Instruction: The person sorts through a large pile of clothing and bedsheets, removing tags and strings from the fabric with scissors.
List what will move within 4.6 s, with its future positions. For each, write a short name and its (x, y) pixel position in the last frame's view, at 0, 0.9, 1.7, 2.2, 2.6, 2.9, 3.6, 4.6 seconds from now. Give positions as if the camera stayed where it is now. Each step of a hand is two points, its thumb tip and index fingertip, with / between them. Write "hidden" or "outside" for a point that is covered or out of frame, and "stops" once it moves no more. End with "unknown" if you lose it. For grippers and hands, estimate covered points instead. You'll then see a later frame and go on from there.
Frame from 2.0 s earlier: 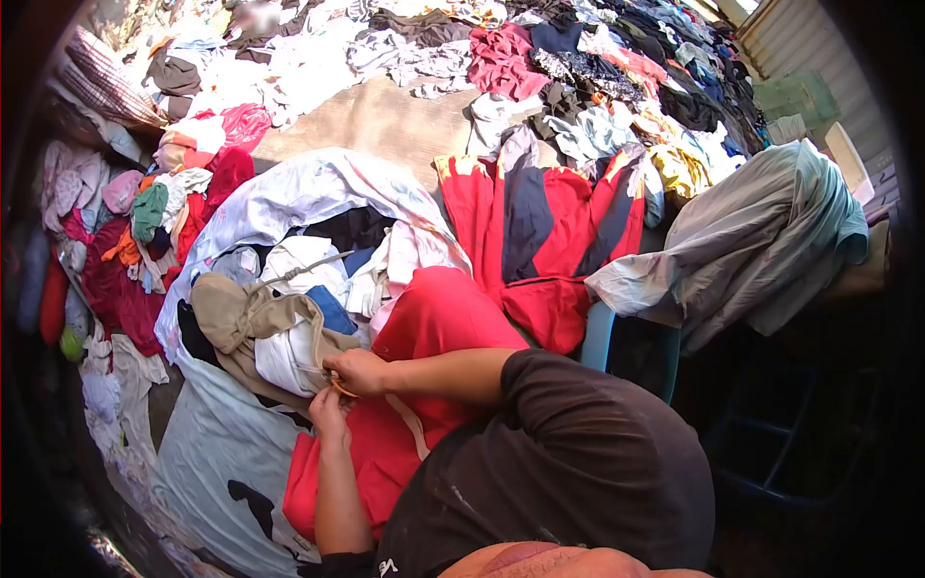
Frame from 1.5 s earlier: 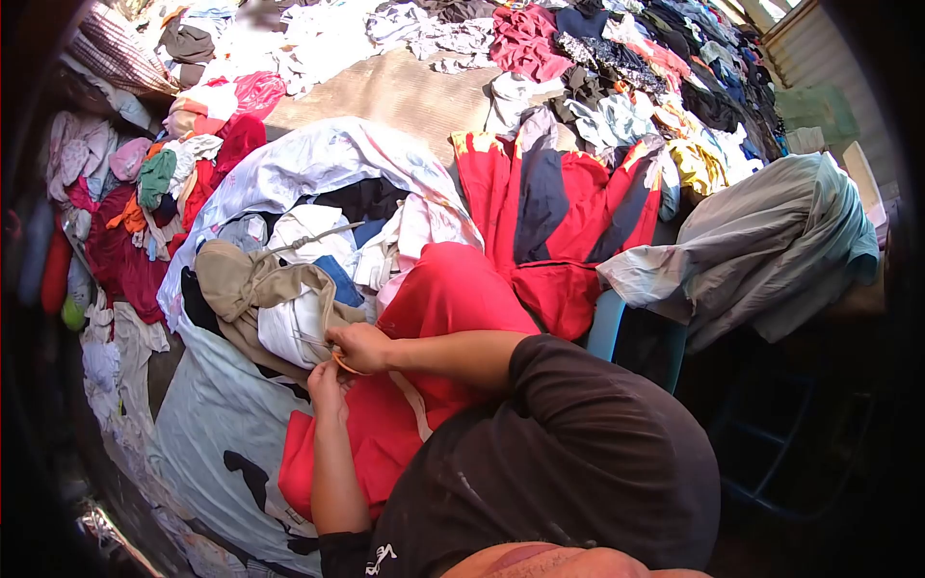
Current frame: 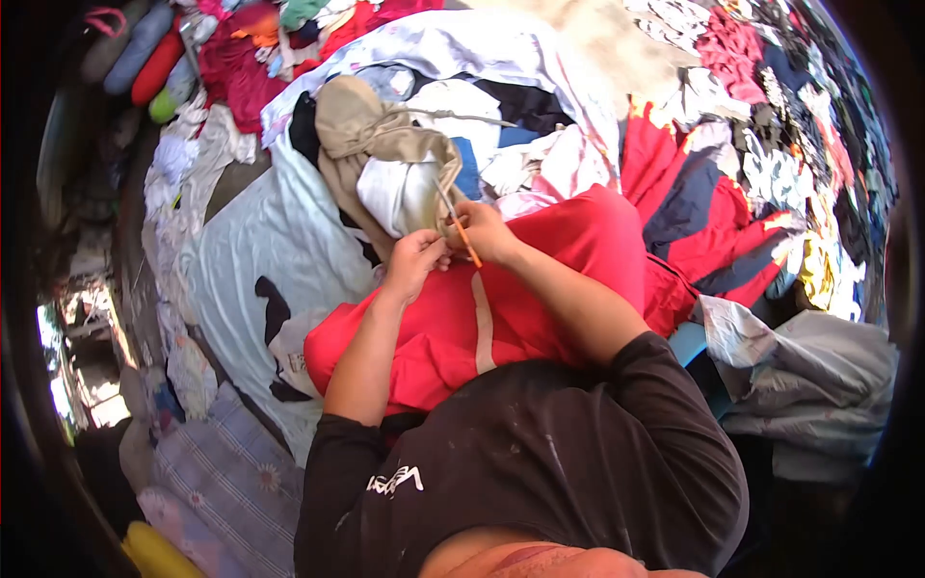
orange-handled scissors: (460, 227) (461, 226) (455, 254) (460, 255) (460, 258) (461, 261) (470, 265) (487, 301)
khaki drawstring garment: (390, 152) (381, 154) (368, 157) (371, 159) (369, 162) (368, 163) (372, 166) (371, 176)
left hand: (444, 241)/(447, 243) (425, 228)/(431, 232) (414, 221)/(418, 218) (427, 232)/(429, 231) (422, 233)/(426, 232) (417, 234)/(420, 233) (448, 249)/(450, 261) (428, 244)/(424, 255)
right hand: (449, 242)/(448, 226) (440, 226)/(447, 221) (440, 258)/(457, 267) (445, 255)/(451, 259) (449, 258)/(456, 264) (451, 260)/(461, 262) (458, 268)/(464, 275) (485, 317)/(496, 301)

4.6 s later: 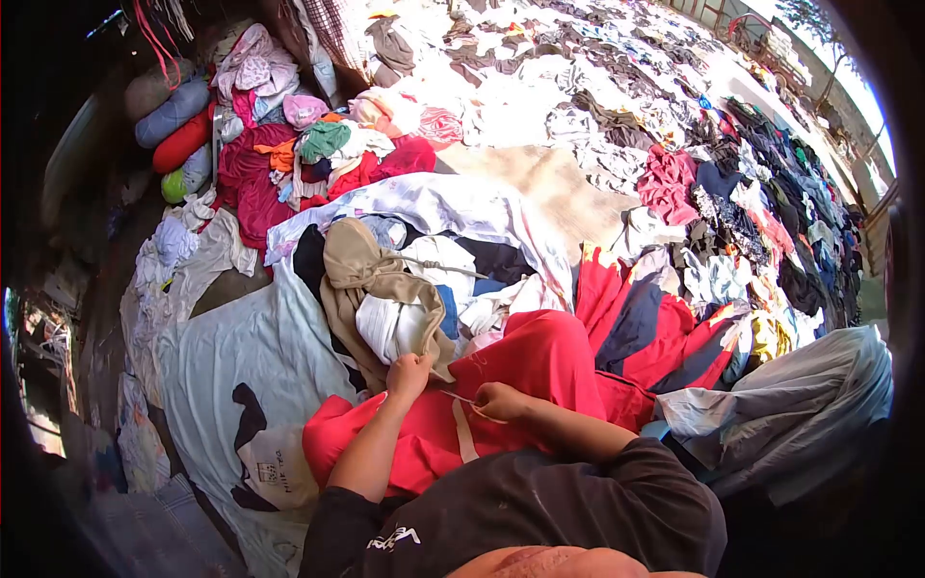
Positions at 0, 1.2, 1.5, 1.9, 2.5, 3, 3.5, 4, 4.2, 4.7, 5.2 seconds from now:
orange-handled scissors: (471, 405) (455, 341) (455, 343) (455, 350) (451, 353) (450, 354) (446, 356) (443, 355) (444, 354) (445, 352) (461, 352)
khaki drawstring garment: (384, 298) (383, 294) (380, 290) (382, 292) (396, 292) (398, 289) (397, 291) (396, 290) (400, 289) (403, 290) (385, 291)
left hand: (426, 356)/(420, 367) (427, 361)/(424, 361) (430, 368)/(425, 369) (426, 370)/(420, 376) (421, 376)/(415, 379) (413, 363)/(410, 370) (398, 364)/(394, 372) (405, 358)/(406, 364) (408, 369)/(406, 376) (404, 358)/(404, 362) (415, 350)/(420, 359)
right hand: (470, 416)/(478, 406) (459, 343)/(461, 329) (456, 349)/(465, 342) (452, 353)/(460, 350) (450, 357)/(463, 354) (452, 360)/(465, 357) (448, 361)/(458, 357) (447, 361)/(456, 358) (449, 362)/(458, 359) (449, 359)/(458, 357) (455, 351)/(457, 366)

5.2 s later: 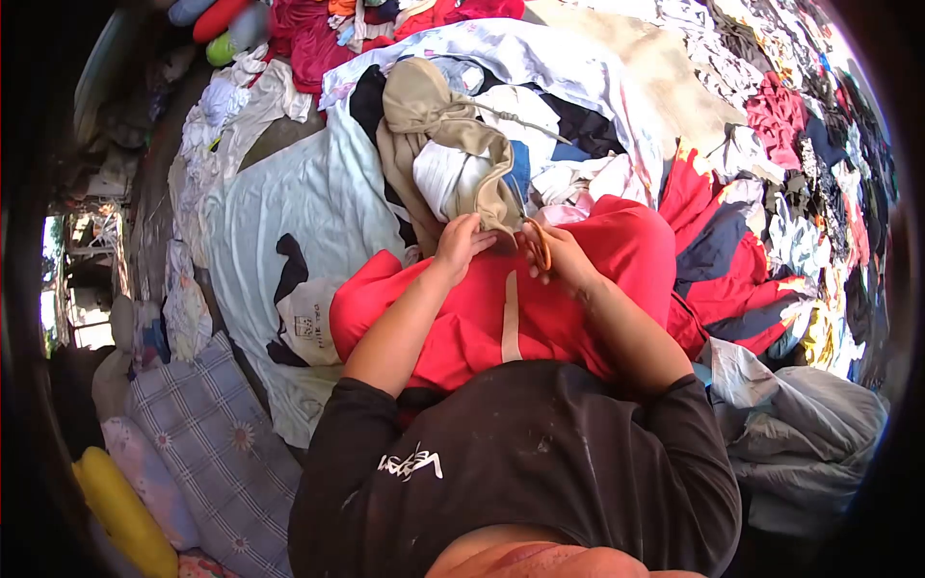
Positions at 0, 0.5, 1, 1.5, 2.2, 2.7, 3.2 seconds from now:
orange-handled scissors: (530, 231) (509, 261) (507, 263) (512, 260) (524, 253) (528, 249) (527, 244)
khaki drawstring garment: (448, 140) (447, 145) (456, 141) (458, 141) (478, 150) (460, 144) (485, 150)
left hand: (475, 216)/(479, 227) (451, 212)/(457, 225) (477, 214)/(485, 230) (503, 226)/(519, 234) (503, 227)/(517, 237) (510, 234)/(514, 246) (504, 241)/(510, 255)
right hand: (524, 229)/(522, 247) (505, 267)/(506, 277) (511, 259)/(501, 286) (518, 253)/(497, 273) (529, 244)/(512, 267) (531, 239)/(511, 261) (535, 235)/(512, 260)

